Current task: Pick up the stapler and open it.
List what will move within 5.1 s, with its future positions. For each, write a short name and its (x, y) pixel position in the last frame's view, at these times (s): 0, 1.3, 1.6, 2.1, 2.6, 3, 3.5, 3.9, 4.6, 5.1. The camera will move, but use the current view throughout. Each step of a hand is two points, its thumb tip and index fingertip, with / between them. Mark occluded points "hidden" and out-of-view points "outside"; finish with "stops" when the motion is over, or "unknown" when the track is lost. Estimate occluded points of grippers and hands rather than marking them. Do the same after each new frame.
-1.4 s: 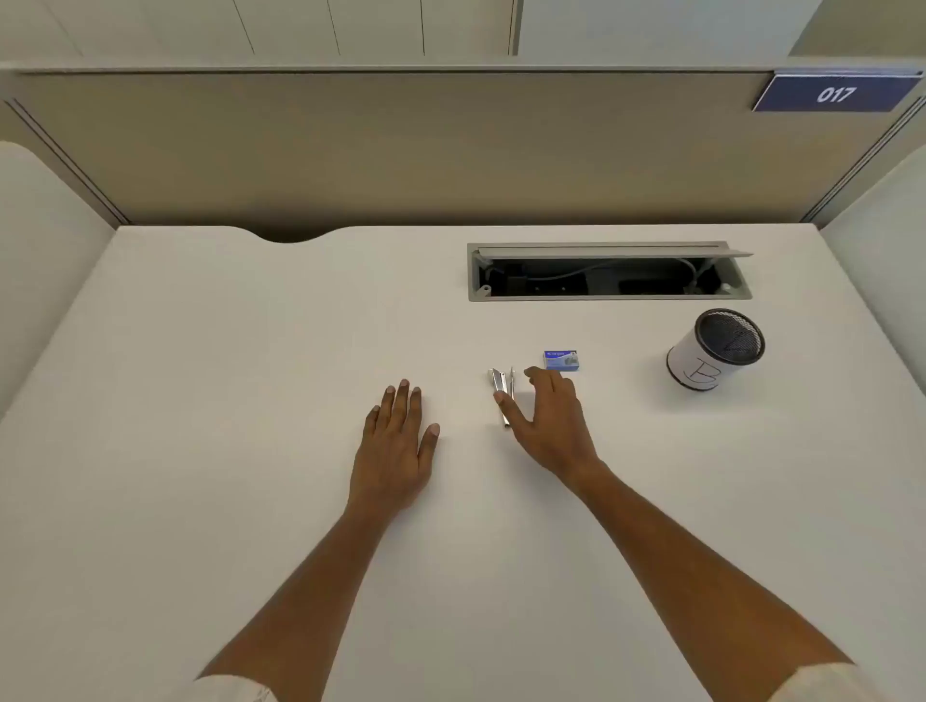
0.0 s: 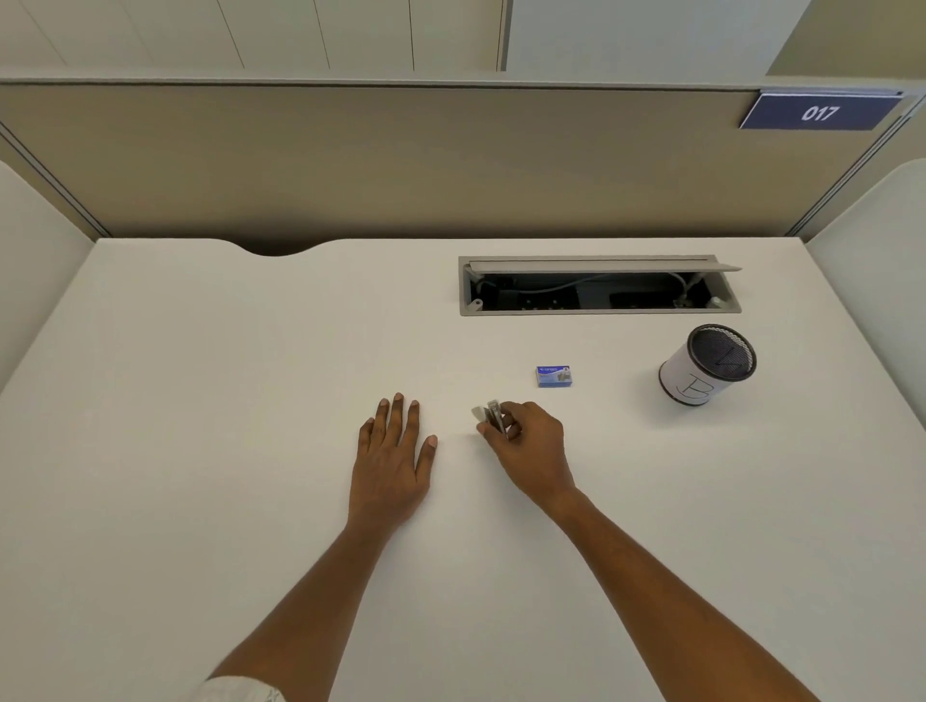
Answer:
small silver metal stapler: (496, 420) (499, 498) (495, 503) (518, 500) (538, 508) (548, 507) (545, 504) (551, 486) (547, 492) (544, 497)
left hand: (427, 440)/(409, 403) (477, 505)/(483, 468) (472, 510)/(482, 481) (428, 452)/(446, 455) (421, 469)/(400, 440) (422, 464)/(394, 424) (425, 472)/(395, 434) (427, 474)/(396, 435) (426, 473)/(395, 435) (427, 466)/(396, 429)
right hand: (485, 424)/(493, 424) (483, 502)/(480, 468) (477, 510)/(478, 483) (478, 498)/(486, 486) (553, 437)/(508, 459) (550, 433)/(508, 454) (549, 425)/(509, 455) (568, 414)/(510, 428) (565, 419)/(502, 429) (554, 421)/(496, 439)

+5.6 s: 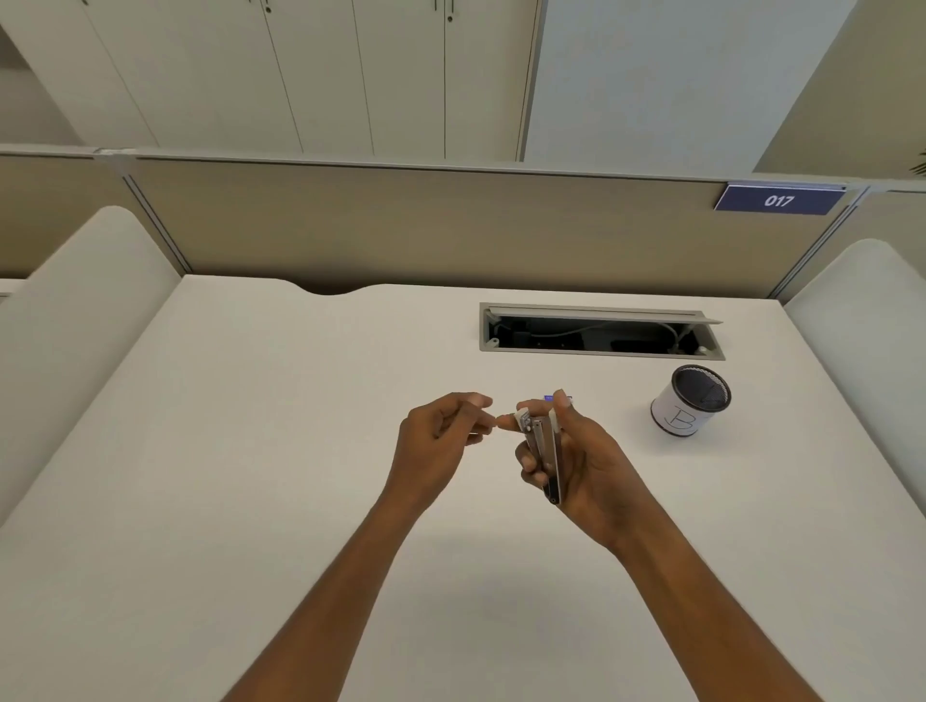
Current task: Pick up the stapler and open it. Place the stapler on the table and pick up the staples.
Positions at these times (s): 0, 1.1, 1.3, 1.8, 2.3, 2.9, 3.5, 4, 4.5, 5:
small silver metal stapler: (546, 453) (514, 474) (515, 480) (521, 483) (533, 483) (534, 453) (513, 433) (501, 436) (493, 466) (477, 457)
left hand: (474, 399)/(491, 405) (496, 455)/(493, 435) (497, 460)/(500, 437) (497, 456)/(504, 433) (518, 443)/(517, 419) (479, 404)/(485, 388) (436, 400)/(444, 383) (425, 413)/(438, 396) (435, 420)/(447, 398) (433, 427)/(446, 404)
right hand: (552, 391)/(514, 410) (507, 460)/(503, 442) (511, 467)/(508, 448) (524, 470)/(520, 446) (548, 458)/(538, 433) (595, 409)/(571, 397) (585, 452)/(576, 426) (565, 479)/(558, 449) (539, 465)/(535, 449) (462, 456)/(447, 431)

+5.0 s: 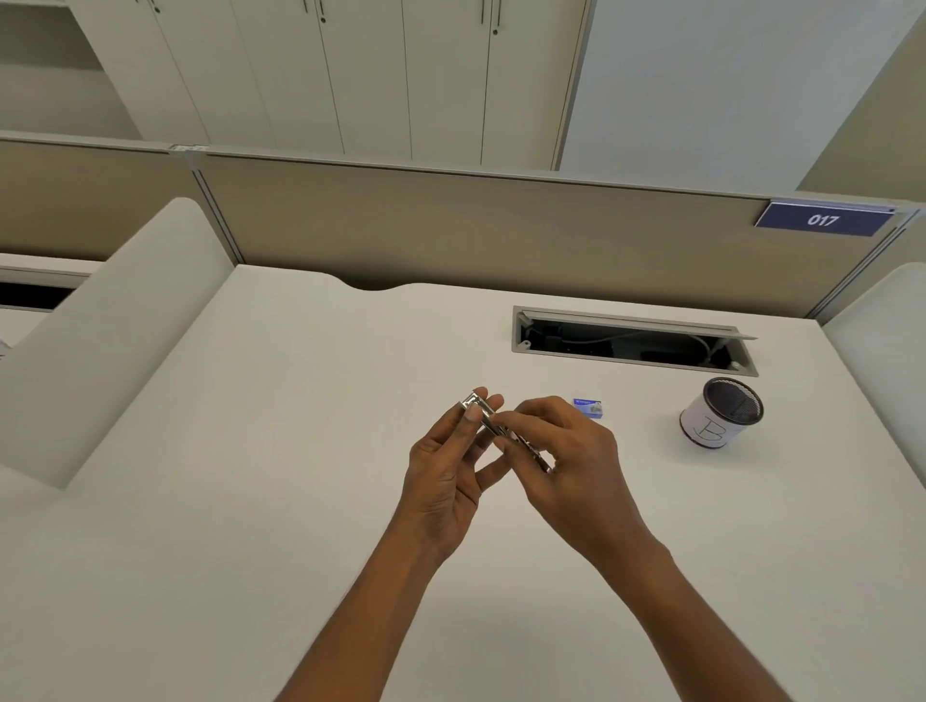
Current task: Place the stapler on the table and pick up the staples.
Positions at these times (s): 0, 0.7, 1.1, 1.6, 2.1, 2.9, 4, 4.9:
small silver metal stapler: (518, 441) (490, 442) (495, 465) (501, 471) (519, 491) (527, 504) (526, 506) (513, 543)
left hand: (478, 412)/(491, 391) (487, 434)/(506, 424) (473, 433)/(488, 428) (473, 431)/(487, 420) (485, 433)/(505, 425) (499, 447)/(516, 440) (502, 446)/(517, 438) (525, 484)/(525, 494)
right hand: (504, 440)/(492, 416) (498, 448)/(488, 431) (498, 450)/(501, 451) (514, 474)/(516, 469) (515, 419)/(517, 423) (507, 457)/(508, 446) (518, 456)/(511, 447) (527, 475)/(490, 466)

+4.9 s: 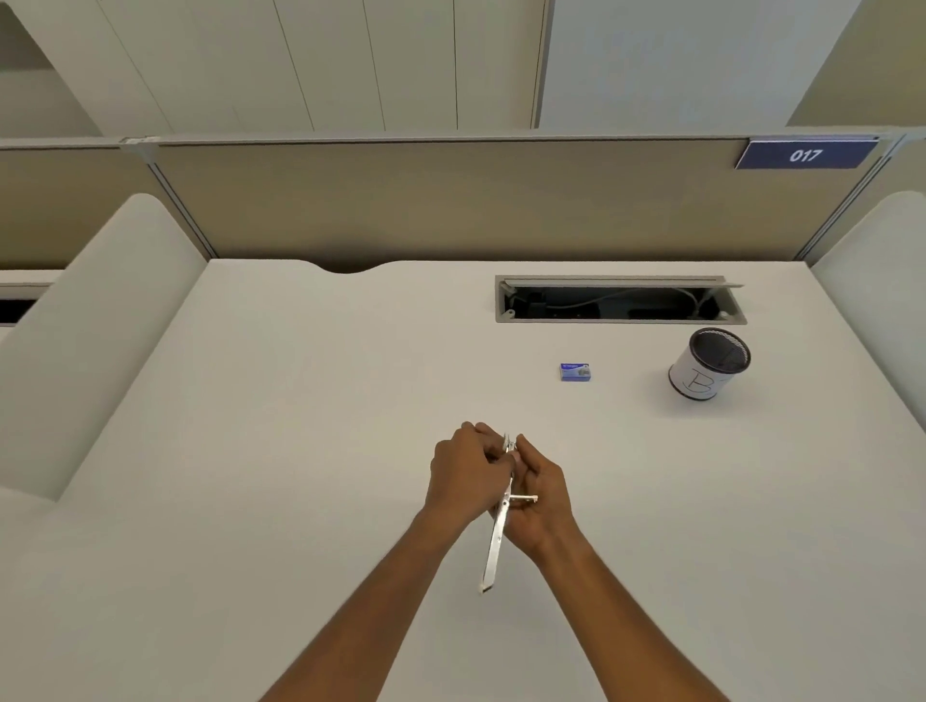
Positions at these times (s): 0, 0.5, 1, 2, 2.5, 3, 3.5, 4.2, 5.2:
small silver metal stapler: (502, 511) (527, 512) (522, 518) (496, 486) (472, 475) (473, 469) (491, 458) (529, 442) (534, 453)
left hand: (510, 453)/(511, 462) (537, 448)/(525, 470) (544, 452)/(524, 465) (507, 428)/(517, 430) (483, 418)/(496, 424) (480, 414)/(494, 419) (498, 403)/(513, 409) (541, 392)/(553, 395) (542, 408)/(555, 407)
right hand: (512, 443)/(475, 438) (523, 432)/(498, 441) (524, 449)/(505, 454) (541, 483)/(524, 475) (545, 456)/(538, 450) (543, 430)/(536, 424) (555, 408)/(557, 400) (694, 311)/(695, 301) (729, 347)/(724, 338)

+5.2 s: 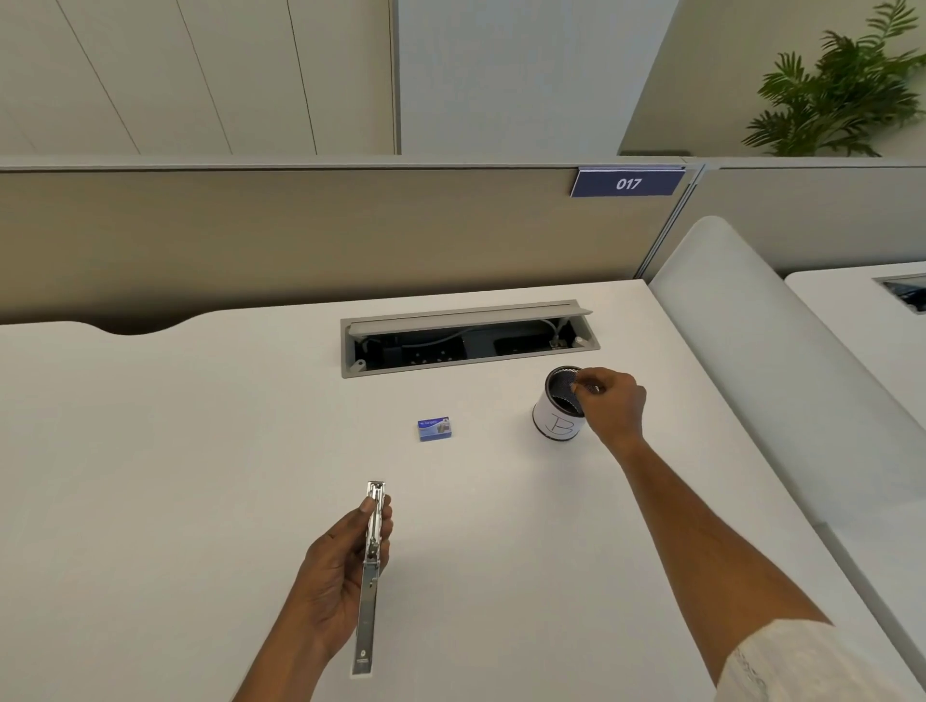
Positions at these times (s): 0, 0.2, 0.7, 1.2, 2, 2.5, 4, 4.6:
small silver metal stapler: (370, 572) (370, 571) (370, 561) (367, 552) (359, 545) (352, 554) (324, 538) (335, 536)
left hand: (377, 508)/(396, 501) (374, 504)/(392, 500) (377, 496)/(394, 489) (361, 483)/(378, 483) (316, 501)/(328, 489) (310, 525)/(319, 506) (284, 557)/(286, 536) (288, 558)/(286, 530)
right hand: (580, 389)/(576, 379) (590, 382)/(584, 377) (553, 388)/(551, 384) (373, 485)/(383, 476) (343, 518)/(354, 525) (335, 527)/(336, 539) (371, 530)/(359, 522) (376, 527)/(367, 511)

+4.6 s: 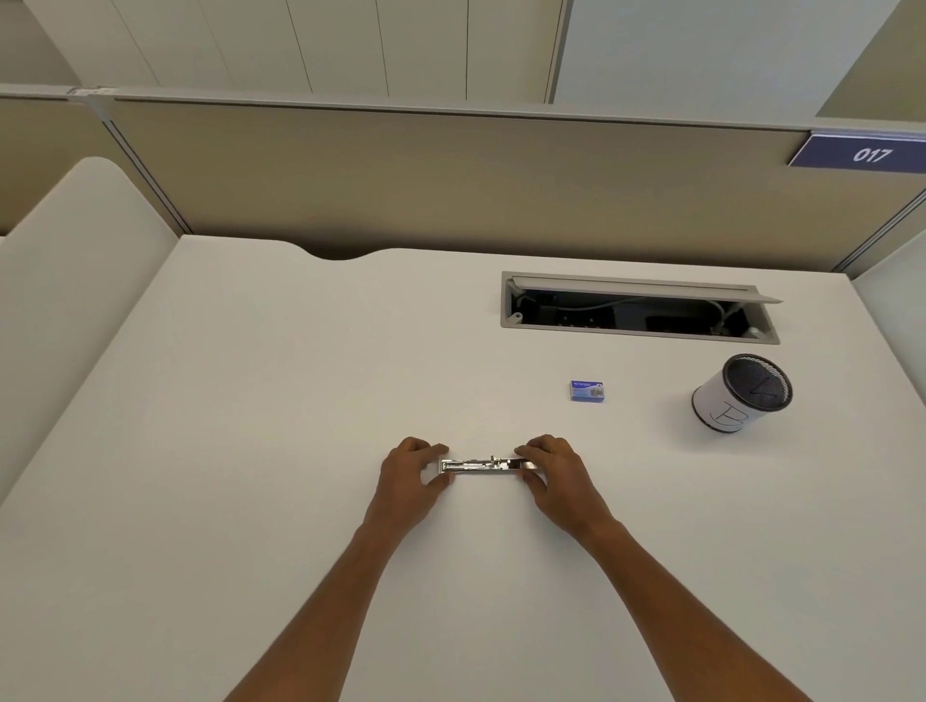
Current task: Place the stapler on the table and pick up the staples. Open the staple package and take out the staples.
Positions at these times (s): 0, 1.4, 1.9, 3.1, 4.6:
small blue staple box: (586, 391) (586, 391) (588, 411) (592, 446) (588, 440)
left hand: (449, 474)/(449, 450) (578, 400)/(565, 378) (572, 417)/(572, 401) (580, 443)/(576, 445) (592, 443)/(578, 437)
right hand: (525, 469)/(519, 452) (599, 404)/(604, 376) (606, 428)/(604, 411) (613, 469)/(617, 444) (622, 455)/(628, 441)

